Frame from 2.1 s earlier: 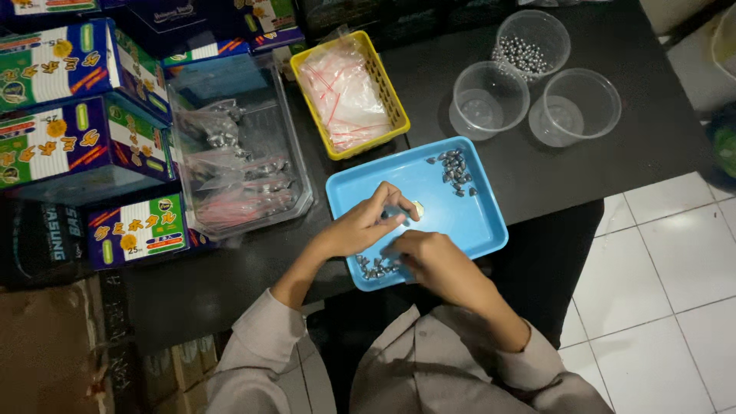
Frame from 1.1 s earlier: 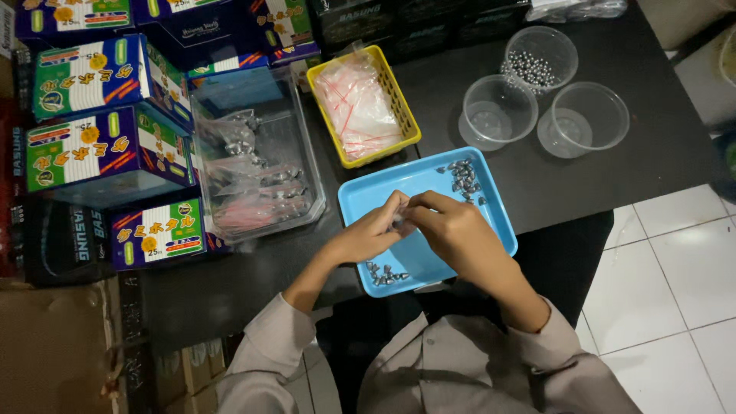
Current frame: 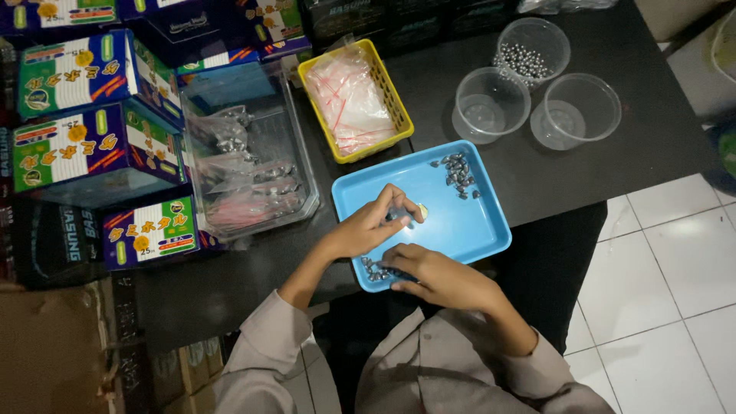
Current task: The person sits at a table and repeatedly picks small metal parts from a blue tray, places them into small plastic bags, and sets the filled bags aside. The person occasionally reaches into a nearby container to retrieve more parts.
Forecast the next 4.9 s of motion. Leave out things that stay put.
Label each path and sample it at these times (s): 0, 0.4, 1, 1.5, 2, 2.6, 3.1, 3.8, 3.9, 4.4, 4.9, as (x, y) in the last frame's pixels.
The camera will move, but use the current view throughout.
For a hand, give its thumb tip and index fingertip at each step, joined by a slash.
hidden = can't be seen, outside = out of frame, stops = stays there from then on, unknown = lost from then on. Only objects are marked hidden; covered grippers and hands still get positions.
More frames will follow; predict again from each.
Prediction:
right hand: (391, 286)/(385, 271) (396, 290)/(395, 278) (393, 288)/(391, 280) (390, 298)/(393, 279) (408, 215)/(405, 205) (398, 217)/(396, 208) (379, 295)/(383, 276) (390, 288)/(390, 286) (391, 281)/(388, 282) (404, 218)/(394, 218) (405, 217)/(390, 213)

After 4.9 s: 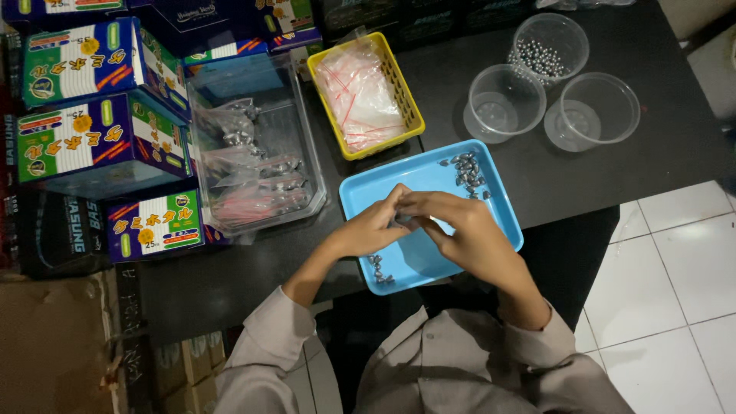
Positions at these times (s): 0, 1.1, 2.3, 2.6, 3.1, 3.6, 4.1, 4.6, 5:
right hand: (415, 217)/(399, 213) (383, 301)/(382, 284) (407, 213)/(404, 207) (406, 262)/(407, 252) (376, 296)/(384, 286) (382, 299)/(383, 292) (413, 259)/(409, 260) (398, 268)/(383, 262) (429, 239)/(411, 236)

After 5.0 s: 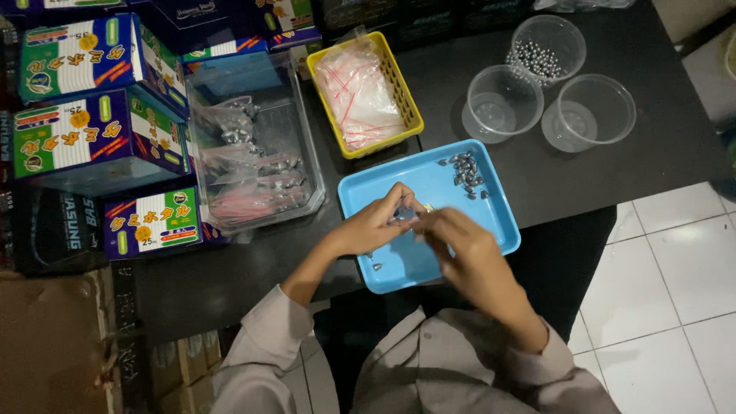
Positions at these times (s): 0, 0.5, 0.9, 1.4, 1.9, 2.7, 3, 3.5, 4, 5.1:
small clear zip bag: (404, 214) (399, 216) (401, 214) (404, 213) (403, 215) (406, 217) (402, 217) (402, 218) (397, 224) (444, 276)
small metal sinker: (376, 267) (376, 267) (376, 267) (379, 273) (382, 279) (420, 213) hidden hidden hidden hidden
left hand: (416, 219)/(408, 211) (410, 220)/(408, 213) (416, 220)/(408, 213) (417, 218)/(409, 212) (418, 221)/(409, 213) (417, 225)/(410, 212) (413, 228)/(415, 210) (411, 229)/(414, 189) (403, 240)/(416, 191) (428, 269)/(432, 269)
right hand: (428, 238)/(411, 235) (399, 212)/(400, 206) (397, 283)/(386, 269) (375, 295)/(378, 284) (378, 289)/(379, 284) (421, 226)/(419, 215) (414, 217)/(406, 205) (416, 217)/(402, 211) (418, 208)/(408, 215) (457, 267)/(461, 265)

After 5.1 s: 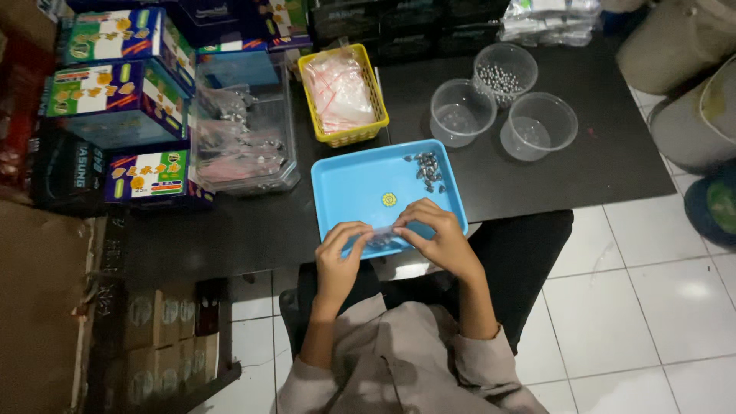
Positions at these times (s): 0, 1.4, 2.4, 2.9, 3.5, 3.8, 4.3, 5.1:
left hand: (369, 232)/(372, 231) (384, 231)/(387, 230) (372, 239)/(374, 238) (378, 241)/(379, 240) (377, 240)/(379, 240) (376, 240)/(376, 241) (380, 239)/(382, 238) (384, 238)/(385, 237)
right hand: (394, 232)/(396, 229) (394, 230)/(396, 231) (401, 227)/(400, 230) (381, 242)/(384, 239) (381, 239)/(383, 242) (387, 234)/(387, 239) (385, 235)/(387, 236) (395, 237)/(395, 234)

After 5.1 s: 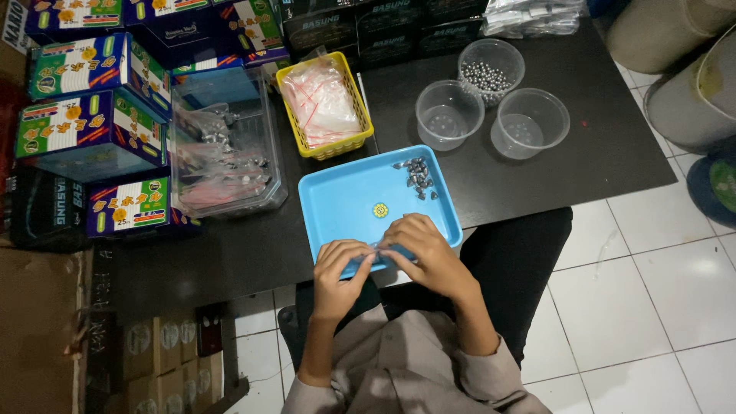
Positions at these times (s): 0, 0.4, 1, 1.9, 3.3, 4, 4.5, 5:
small clear zip bag: (378, 253) (381, 252) (381, 251) (386, 252) (241, 151) (228, 159) stops
small clear zip bag: hidden hidden hidden hidden hidden hidden (318, 121) (318, 92)
left hand: (372, 254)/(373, 253) (378, 253)/(379, 252) (378, 252)/(380, 253) (376, 253)/(376, 253) (220, 158)/(227, 147) (313, 142)/(309, 141) (332, 155)/(321, 156) (322, 150)/(315, 142)
right hand: (383, 253)/(383, 249) (383, 249)/(383, 251) (383, 247)/(385, 248) (391, 242)/(394, 247) (233, 144)/(240, 140) (352, 130)/(346, 123) (323, 130)/(325, 123) (323, 89)/(315, 89)

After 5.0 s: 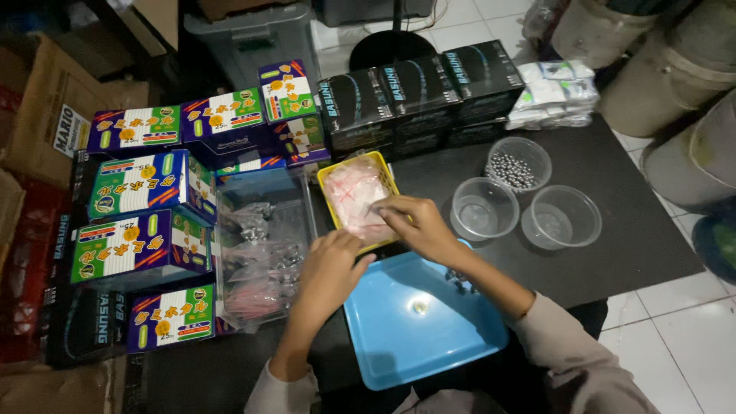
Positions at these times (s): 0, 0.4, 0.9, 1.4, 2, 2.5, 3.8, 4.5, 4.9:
small clear zip bag: (375, 214) (436, 323) (451, 382) (448, 389) (457, 405) (454, 407) (379, 345) stops
bunch of small metal sinkers: (459, 278) (459, 278) (459, 278) (459, 278) (459, 278) (459, 278) (457, 266) (425, 296) (412, 292)
left hand: (373, 261)/(363, 250) (421, 320)/(421, 316) (455, 374)/(445, 378) (467, 382)/(452, 359) (486, 411)/(470, 370) (476, 410)/(454, 410) (391, 327)/(380, 345) (392, 327)/(379, 346) (387, 324)/(379, 345)
right hand: (381, 212)/(371, 210) (427, 307)/(424, 311) (467, 388)/(460, 392) (462, 394)/(467, 393) outside outside (426, 284)/(445, 251) (432, 286)/(446, 260) (410, 292)/(406, 265)

